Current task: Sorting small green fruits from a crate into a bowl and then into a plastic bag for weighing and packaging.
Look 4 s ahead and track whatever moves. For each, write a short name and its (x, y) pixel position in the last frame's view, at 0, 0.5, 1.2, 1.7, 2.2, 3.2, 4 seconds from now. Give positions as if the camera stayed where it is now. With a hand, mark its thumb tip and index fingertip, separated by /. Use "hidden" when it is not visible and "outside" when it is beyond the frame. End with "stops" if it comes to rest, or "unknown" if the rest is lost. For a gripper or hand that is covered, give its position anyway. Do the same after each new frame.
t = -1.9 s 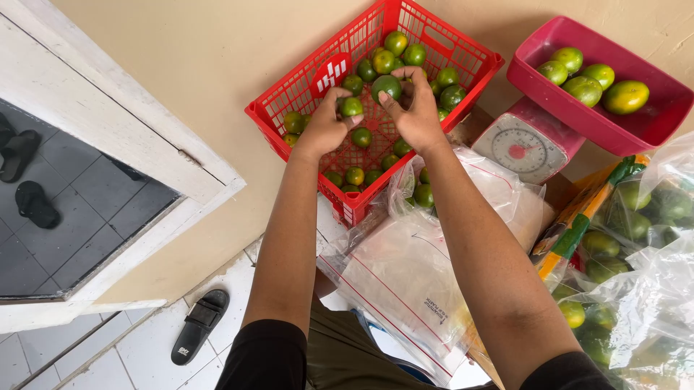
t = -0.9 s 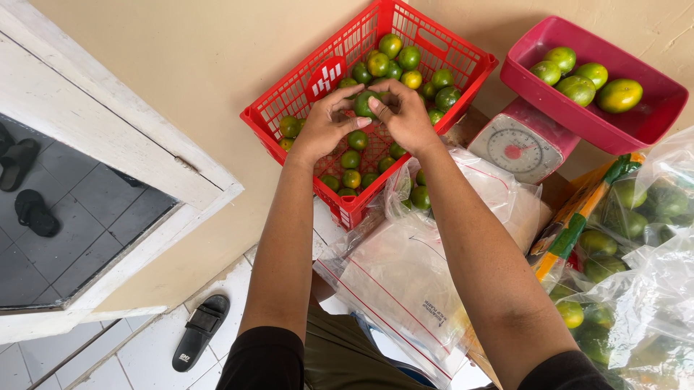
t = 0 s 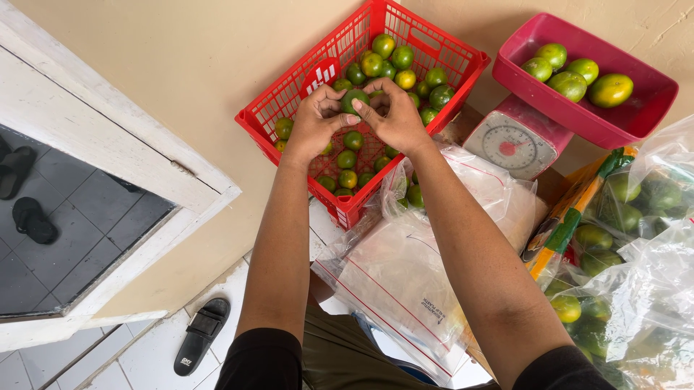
small light green citrus fruit: (346, 159) (346, 159) (346, 159) (345, 163) (351, 115) (350, 105) (351, 105)
dark green citrus fruit: (355, 102) (356, 103) hidden hidden (371, 143) stops
left hand: (361, 119)/(351, 98) (361, 118)/(350, 95) (346, 162)/(344, 148) (350, 170)/(340, 149) (344, 119)/(351, 97) (349, 108)/(348, 91) (344, 105)/(346, 95)
right hand: (355, 102)/(364, 94) (361, 100)/(364, 93) (365, 161)/(349, 135) (366, 151)/(354, 123) (367, 117)/(355, 98) (354, 102)/(352, 91) (352, 102)/(350, 88)

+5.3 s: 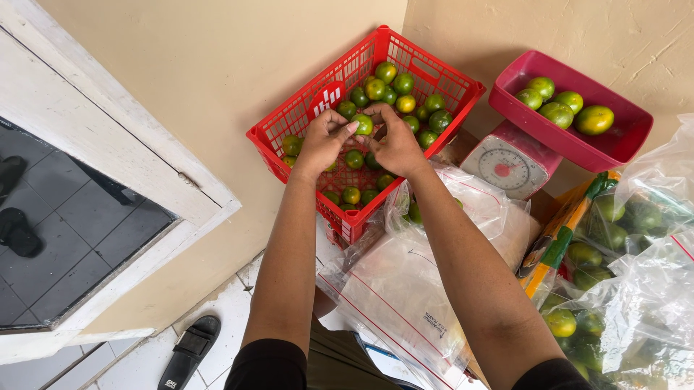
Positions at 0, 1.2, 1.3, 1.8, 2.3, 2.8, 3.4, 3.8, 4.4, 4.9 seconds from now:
small light green citrus fruit: (362, 125) (372, 120) (384, 119) (591, 89) (577, 128) (577, 131) (582, 132) stops
left hand: (359, 124)/(353, 124) (364, 120)/(363, 110) (374, 120)/(375, 110) (558, 125)/(559, 94) (546, 150)/(565, 126) (511, 142)/(534, 122) (493, 153)/(518, 136) (437, 176)/(458, 158) (421, 230)/(415, 184) (442, 161)/(446, 147)
right hand: (358, 135)/(364, 112) (370, 126)/(376, 106) (379, 128)/(385, 105) (578, 96)/(598, 78) (569, 135)/(576, 118) (582, 125)/(581, 112) (608, 116)/(590, 102) (489, 163)/(483, 155) (426, 225)/(429, 181) (450, 191)/(446, 184)

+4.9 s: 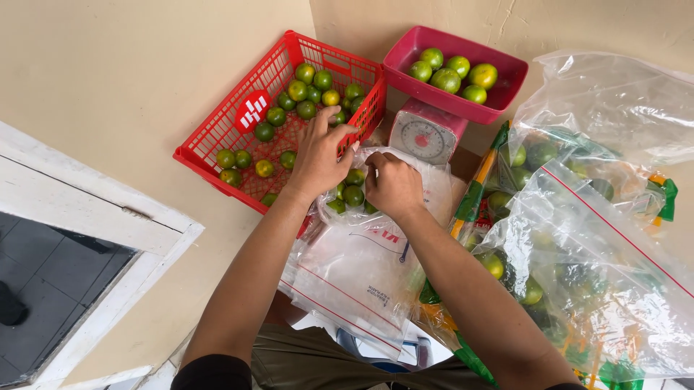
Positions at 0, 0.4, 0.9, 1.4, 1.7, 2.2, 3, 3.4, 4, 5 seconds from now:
round green citrus fruit: (421, 70) (421, 70) (421, 70) (421, 70) (421, 68) (411, 52) (345, 118) (350, 132) (369, 169) hidden
left hand: (354, 148)/(354, 133) (348, 137)/(350, 128) (355, 147)/(356, 127) (378, 109)/(379, 88) (401, 95)/(401, 68) (390, 72)/(387, 55) (328, 113)/(339, 98) (330, 124)/(348, 125) (348, 145)/(351, 141) (356, 150)/(358, 144)
right hand: (373, 173)/(369, 167) (380, 163)/(379, 157) (382, 163)/(381, 158) (407, 93)/(405, 86) (422, 70)/(428, 62) (404, 63)/(419, 42) (342, 142)/(342, 93) (350, 154)/(349, 115) (367, 180)/(365, 159) (375, 173)/(367, 172)

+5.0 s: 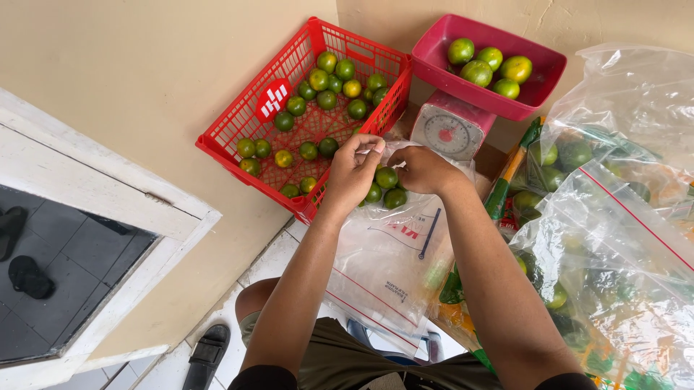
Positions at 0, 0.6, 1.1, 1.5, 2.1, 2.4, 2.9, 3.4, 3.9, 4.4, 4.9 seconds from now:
glossy green citrus fruit: (461, 51) (461, 51) (452, 51) (435, 25) (356, 119) (371, 130) (375, 159) (363, 171) stops
left hand: (380, 145)/(382, 139) (434, 65)/(426, 67) (441, 51)/(447, 41) (418, 32)/(412, 23) (353, 115)/(353, 100) (358, 127)/(359, 116) (356, 185)/(364, 169) (349, 185)/(369, 151) (366, 186)/(370, 145) (373, 157)/(375, 117) (460, 70)/(464, 63)
right hand: (397, 169)/(388, 167) (454, 69)/(450, 58) (461, 67)/(464, 48) (423, 37)/(442, 13) (369, 113)/(359, 108) (370, 120)/(366, 119) (371, 162)/(377, 146) (370, 163)/(375, 149) (376, 148)/(374, 134) (454, 78)/(453, 71) (475, 68)/(486, 59)

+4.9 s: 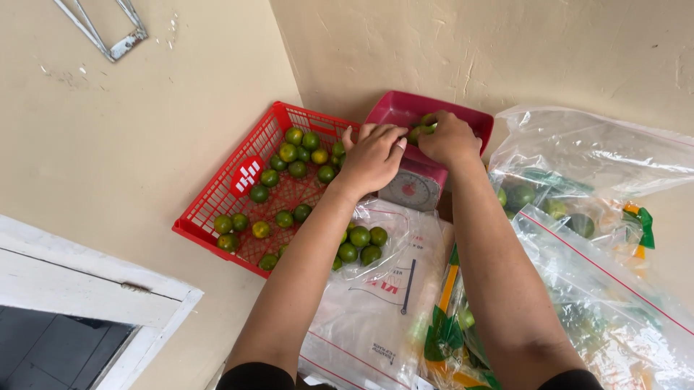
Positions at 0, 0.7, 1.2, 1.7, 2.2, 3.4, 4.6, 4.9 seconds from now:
large green citrus fruit: (419, 134) (395, 132) (347, 189) (339, 200) (345, 205) (333, 236) hidden hidden
small clear plastic bag: (361, 243) (361, 243) (361, 243) (361, 243) (361, 243) (348, 252) stops
left hand: (403, 141)/(407, 133) (385, 126)/(390, 123) (335, 183)/(337, 174) (340, 207)/(332, 186) (339, 213)/(332, 199) (321, 261)/(335, 220) (330, 256)/(335, 223) (330, 252)/(335, 221)
right hand: (418, 135)/(427, 126) (377, 143)/(399, 124) (338, 197)/(346, 174) (341, 201)/(343, 184) (342, 199)/(342, 189) (340, 253)/(333, 241) (340, 234)/(337, 225) (348, 221)/(346, 212)

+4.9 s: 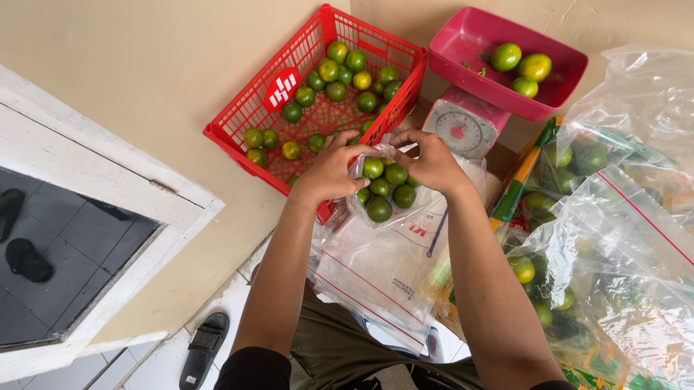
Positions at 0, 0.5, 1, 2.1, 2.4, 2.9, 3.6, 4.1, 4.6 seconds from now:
yellowish green citrus fruit: (505, 57) (505, 57) (512, 48) (437, 73) (398, 110) (389, 127) (400, 124) (396, 128) (398, 172)
left hand: (367, 182)/(376, 152) (398, 125)/(411, 109) (473, 55)/(487, 37) (431, 66)/(431, 56) (389, 103)/(390, 90) (394, 132)/(382, 109) (397, 120)/(398, 103) (401, 131)/(394, 115) (375, 186)/(375, 162)
right hand: (391, 153)/(389, 144) (456, 82)/(452, 77) (503, 52)/(510, 40) (441, 79)/(450, 48) (396, 129)/(408, 94) (393, 129)/(394, 109) (406, 121)/(407, 108) (402, 128)/(404, 111) (404, 174)/(398, 158)

